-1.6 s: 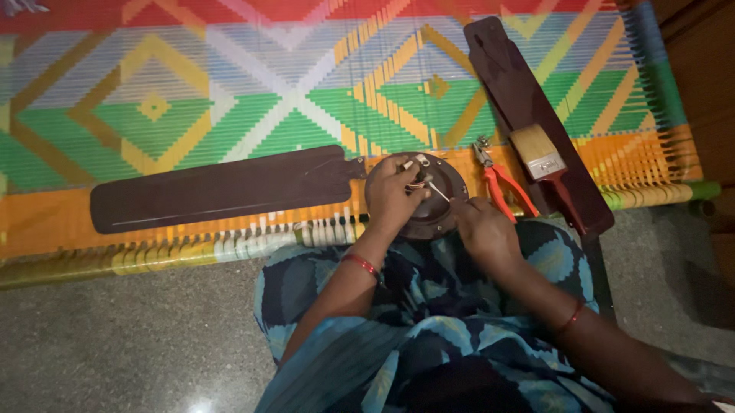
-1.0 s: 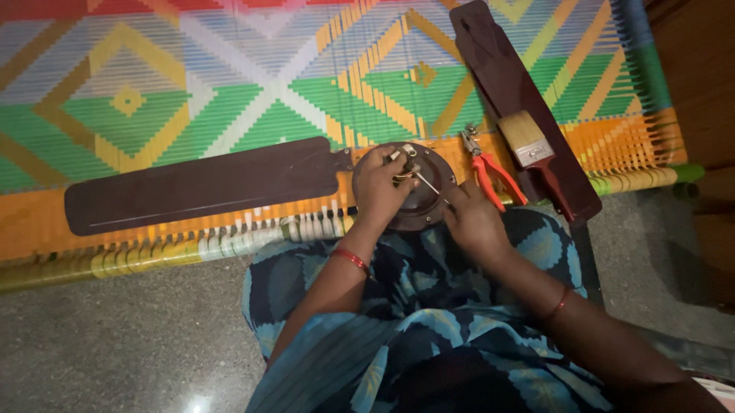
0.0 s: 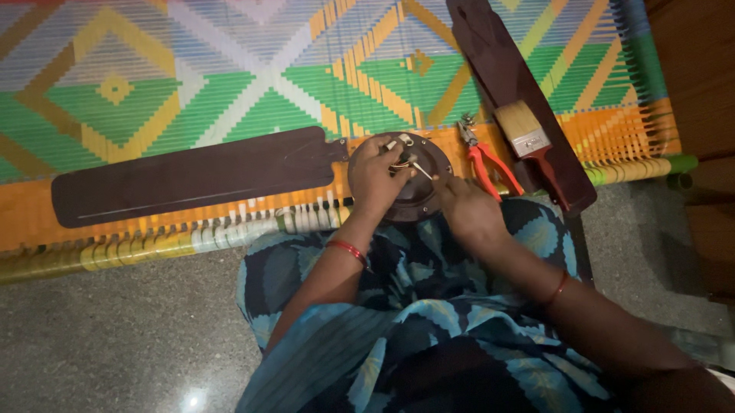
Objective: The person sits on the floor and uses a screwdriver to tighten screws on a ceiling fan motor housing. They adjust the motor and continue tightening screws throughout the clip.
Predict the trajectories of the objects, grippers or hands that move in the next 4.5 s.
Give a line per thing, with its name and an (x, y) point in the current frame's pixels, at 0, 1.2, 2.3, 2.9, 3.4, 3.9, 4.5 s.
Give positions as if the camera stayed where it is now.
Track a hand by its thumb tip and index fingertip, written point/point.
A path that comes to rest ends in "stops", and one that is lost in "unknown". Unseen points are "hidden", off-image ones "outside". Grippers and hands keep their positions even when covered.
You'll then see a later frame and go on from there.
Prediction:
screwdriver: (439, 185) (438, 184) (444, 207) (437, 194) stops
right hand: (448, 202)/(439, 180) (449, 210)/(438, 177) (445, 218)/(438, 197) (442, 213)/(437, 190) (444, 215)/(434, 187) (448, 213)/(435, 187) (449, 213)/(438, 186)

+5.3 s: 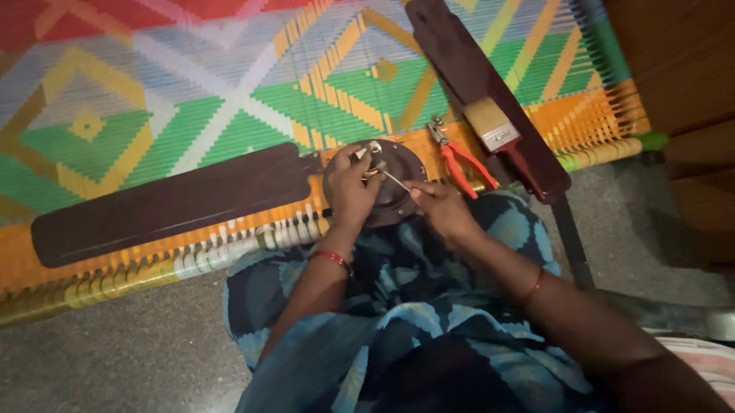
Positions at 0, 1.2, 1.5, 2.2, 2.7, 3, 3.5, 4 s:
screwdriver: (412, 193) (410, 188) (406, 191) (433, 192) stops
left hand: (382, 178)/(371, 154) (383, 173)/(370, 150) (380, 172)/(367, 150) (360, 163)/(358, 156) (365, 167)/(362, 159) (354, 158)/(357, 149) (353, 161)/(352, 155) (356, 161)/(354, 158)
right hand: (413, 189)/(404, 183) (417, 202)/(408, 183) (410, 189)/(401, 187) (441, 198)/(430, 194) stops

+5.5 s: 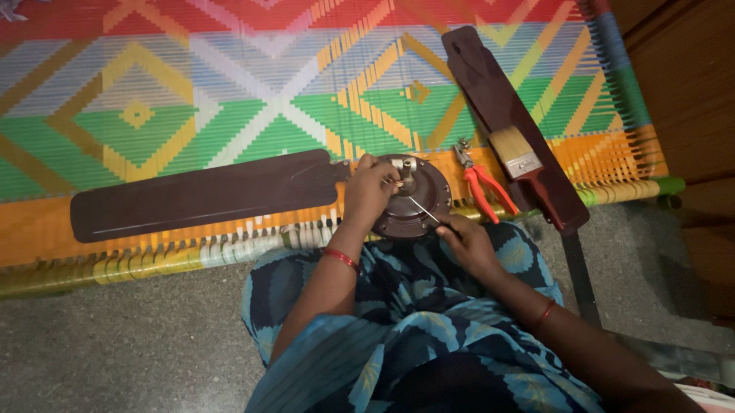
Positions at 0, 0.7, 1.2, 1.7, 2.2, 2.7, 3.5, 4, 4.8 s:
screwdriver: (440, 223) (440, 217) (435, 210) (435, 209) (435, 209) (435, 209) (435, 208) (432, 210) (426, 208)
left hand: (395, 183)/(397, 178) (401, 188)/(398, 182) (403, 187)/(397, 179) (397, 186)/(406, 161) (396, 184)/(403, 163) (397, 184)/(403, 163) (395, 188)/(402, 164) (399, 180)/(405, 163) (398, 173)/(400, 160)
right hand: (440, 230)/(437, 219) (439, 226)/(440, 210) (441, 224)/(435, 204) (443, 224)/(435, 204) (443, 225)/(434, 205) (445, 224)/(433, 205) (446, 224)/(433, 205) (445, 234)/(431, 201) (434, 208)/(422, 205)

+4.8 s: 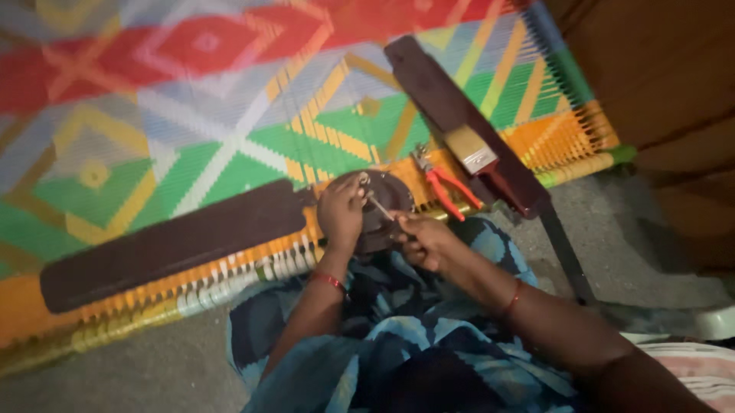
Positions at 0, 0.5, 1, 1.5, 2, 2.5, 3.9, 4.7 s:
screwdriver: (394, 220) (403, 217) (402, 214) (397, 219) (429, 228) (459, 226) (436, 238) (413, 226)
left hand: (360, 192)/(359, 179) (364, 200)/(365, 181) (373, 205)/(364, 179) (372, 203)/(361, 180) (349, 218)/(321, 182) (326, 259)/(320, 241) (376, 261)/(366, 227) (389, 263)/(368, 225)
right hand: (401, 219)/(391, 217) (413, 236)/(404, 214) (409, 235)/(397, 209) (399, 220)/(390, 218) (433, 244)/(427, 228) (467, 247)/(459, 221) (444, 253)/(438, 234) (425, 240)/(417, 222)

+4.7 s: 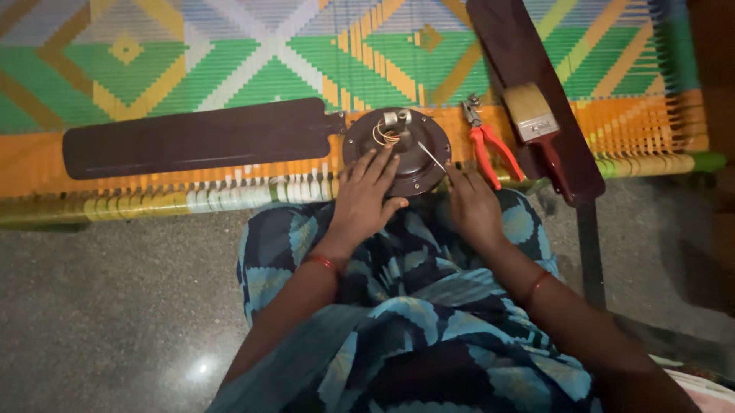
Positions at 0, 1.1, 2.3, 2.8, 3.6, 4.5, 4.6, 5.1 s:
left hand: (408, 202)/(396, 156) (408, 207)/(398, 158) (378, 155)/(376, 149) (391, 145)/(380, 144) (394, 142)/(384, 146) (381, 131)/(369, 133) (390, 134)/(383, 132) (394, 139)/(391, 130)

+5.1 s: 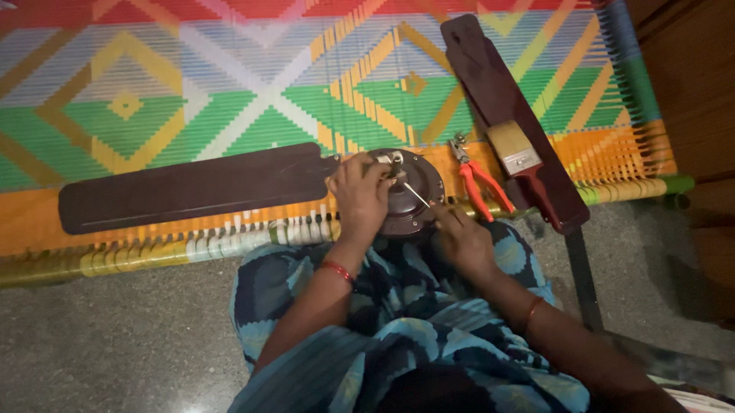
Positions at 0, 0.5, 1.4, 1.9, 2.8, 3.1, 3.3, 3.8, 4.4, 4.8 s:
left hand: (388, 181)/(386, 173) (392, 181)/(391, 180) (393, 180)/(391, 177) (396, 183)/(390, 179) (394, 188)/(405, 159) (393, 189)/(400, 165) (393, 190)/(399, 164) (394, 189)/(398, 166) (396, 188)/(401, 163) (397, 188)/(401, 159)
right hand: (438, 226)/(434, 203) (438, 226)/(433, 202) (436, 225)/(434, 207) (438, 225)/(433, 204) (443, 229)/(432, 204) (443, 225)/(432, 203) (444, 226)/(431, 203) (445, 227)/(429, 199) (434, 209)/(425, 208) (445, 227)/(432, 201)

